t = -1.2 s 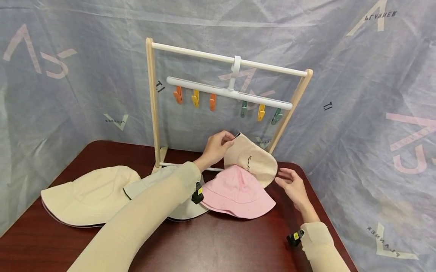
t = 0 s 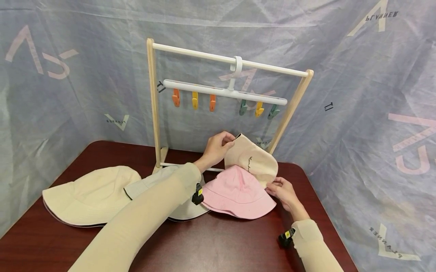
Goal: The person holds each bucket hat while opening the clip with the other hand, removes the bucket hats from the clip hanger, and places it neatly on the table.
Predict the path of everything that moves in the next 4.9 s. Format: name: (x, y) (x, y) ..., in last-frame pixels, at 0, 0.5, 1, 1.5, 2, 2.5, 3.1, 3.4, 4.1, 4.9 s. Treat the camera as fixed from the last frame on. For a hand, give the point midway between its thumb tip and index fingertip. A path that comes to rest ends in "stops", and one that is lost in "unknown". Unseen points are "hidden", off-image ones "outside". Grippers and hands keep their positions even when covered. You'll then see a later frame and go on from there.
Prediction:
cream bucket hat with cursive lettering: (252, 160) (252, 159) (255, 156) (260, 156) (270, 160) (279, 168) (284, 177) (286, 182) (286, 190) (283, 196)
left hand: (235, 141) (234, 140) (231, 135) (230, 137) (235, 145) (241, 158) (246, 172) (249, 179) (253, 192) (253, 200)
right hand: (269, 183) (271, 179) (278, 170) (289, 162) (304, 159) (313, 162) (315, 166) (314, 170) (309, 175) (300, 176)

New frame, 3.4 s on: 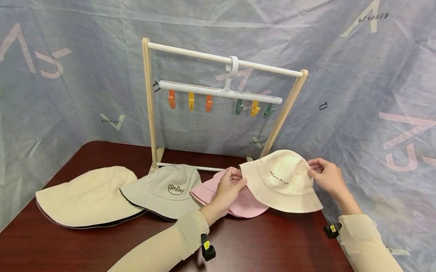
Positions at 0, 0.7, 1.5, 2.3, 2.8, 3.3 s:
cream bucket hat with cursive lettering: (281, 180) (282, 188) (279, 194) (274, 196) stops
left hand: (246, 178) (249, 191) (250, 198) (248, 203) (249, 202) (246, 197)
right hand: (309, 168) (304, 173) (295, 174) (289, 177) (288, 178) (288, 173)

